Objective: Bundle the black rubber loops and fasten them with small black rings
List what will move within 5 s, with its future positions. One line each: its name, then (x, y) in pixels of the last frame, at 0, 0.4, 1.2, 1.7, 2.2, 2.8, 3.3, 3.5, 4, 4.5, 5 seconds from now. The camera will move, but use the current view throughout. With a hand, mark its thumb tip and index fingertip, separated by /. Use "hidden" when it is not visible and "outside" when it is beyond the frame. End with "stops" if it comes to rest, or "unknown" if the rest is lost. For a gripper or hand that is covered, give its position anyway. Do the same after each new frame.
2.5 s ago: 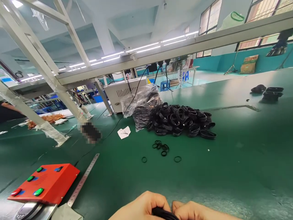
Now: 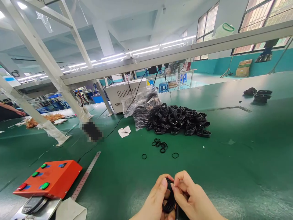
bundle of black loops: (169, 197) (166, 196) (170, 204) (155, 196) (133, 166) (133, 166) (146, 175) (143, 174) (141, 172) (147, 171) (145, 169)
small black ring: (144, 156) (144, 156) (144, 156) (144, 156) (141, 162) (143, 174) hidden hidden hidden hidden hidden
left hand: (165, 174)/(173, 181) (163, 172)/(171, 180) (181, 212)/(177, 191) (163, 190)/(163, 182) (143, 159)/(142, 161) (142, 159)/(141, 163) (153, 176)/(153, 168) (154, 175)/(145, 153) (151, 174)/(146, 154) (156, 181)/(150, 160) (153, 178)/(147, 157)
right hand: (170, 181)/(173, 184) (171, 197)/(171, 203) (177, 197)/(165, 185) (161, 187)/(149, 172) (142, 158)/(145, 163) (152, 177)/(146, 180) (152, 178)/(145, 165) (148, 179)/(148, 167) (155, 157)/(153, 154) (152, 173)/(152, 173) (150, 167)/(152, 167)

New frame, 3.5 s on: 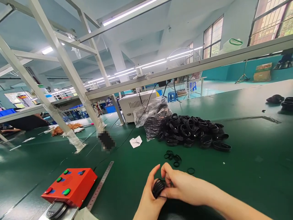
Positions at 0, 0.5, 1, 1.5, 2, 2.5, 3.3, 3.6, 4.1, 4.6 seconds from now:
bundle of black loops: (158, 188) (156, 185) (163, 185) (160, 183) (162, 184) (156, 180) (160, 183) (161, 187) (161, 189) (162, 190)
left hand: (170, 190)/(159, 165) (167, 189)/(160, 166) (173, 197)/(165, 172) (169, 193)/(161, 169) (170, 197)/(167, 173) (167, 189)/(155, 162) (170, 197)/(163, 169) (172, 205)/(165, 174) unknown
right hand: (164, 194)/(163, 181) (170, 170)/(167, 167) (167, 188)/(168, 187) (166, 180)/(167, 181) (162, 209)/(154, 176) (158, 185)/(162, 187) (160, 180)/(166, 184) (161, 183)/(168, 188) unknown

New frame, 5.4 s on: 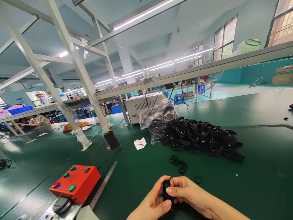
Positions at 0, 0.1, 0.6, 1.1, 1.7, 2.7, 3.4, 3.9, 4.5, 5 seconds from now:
bundle of black loops: (168, 193) (167, 191) (167, 187) (169, 193) (171, 188) (165, 186) (164, 187) (163, 190) (162, 187) (161, 189)
left hand: (171, 203)/(171, 177) (171, 201)/(169, 173) (168, 192)/(167, 178) (171, 199)/(172, 186) (169, 196)/(171, 183) (165, 186)/(160, 167) (173, 199)/(164, 172) (175, 201)/(167, 176) (171, 197)/(165, 173) (164, 184)/(164, 174)
right hand: (168, 186)/(173, 192) (166, 185)/(173, 191) (167, 209)/(162, 171) (165, 213)/(158, 178) (164, 210)/(160, 171) (167, 177)/(163, 164) (167, 184)/(169, 179) (166, 196)/(173, 201) (171, 196)/(170, 191) (167, 200)/(165, 200)

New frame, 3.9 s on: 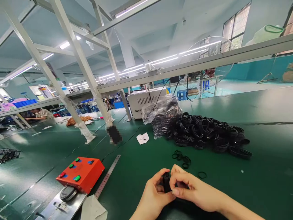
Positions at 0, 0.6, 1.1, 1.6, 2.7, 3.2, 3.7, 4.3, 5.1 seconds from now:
bundle of black loops: (167, 183) (166, 180) (164, 181) (169, 189) (168, 183) (168, 185) (168, 185) (166, 182) (166, 189)
left hand: (179, 194)/(171, 170) (175, 190)/(168, 166) (168, 177)/(167, 168) (171, 184)/(173, 173) (179, 195)/(171, 172) (179, 196)/(172, 172) (178, 199)/(172, 171) (178, 196)/(169, 170) (171, 205)/(168, 172)
right hand: (171, 188)/(177, 193) (175, 189)/(174, 184) (171, 192)/(169, 192) (173, 195)/(172, 196) (173, 190)/(176, 192) (178, 192)/(179, 193) (179, 197)/(176, 198) (175, 184)/(171, 183) (177, 177)/(182, 189)

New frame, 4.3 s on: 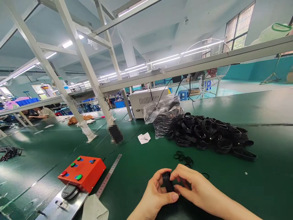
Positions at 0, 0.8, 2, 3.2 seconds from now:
bundle of black loops: (168, 183) (168, 190) (172, 185) (170, 179)
left hand: (180, 197)/(171, 170) (173, 206)/(170, 173) (183, 202)/(173, 172) (167, 175)/(171, 170)
right hand: (177, 184)/(173, 184) (179, 178)/(184, 190) (172, 179)/(182, 188) (167, 202)/(165, 161)

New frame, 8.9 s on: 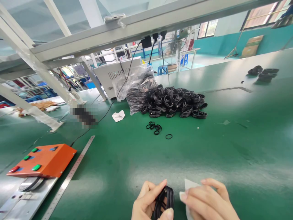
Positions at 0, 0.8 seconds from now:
left hand: (172, 208)/(167, 180) (168, 203)/(166, 180)
right hand: (196, 198)/(183, 198) (189, 205)/(174, 205)

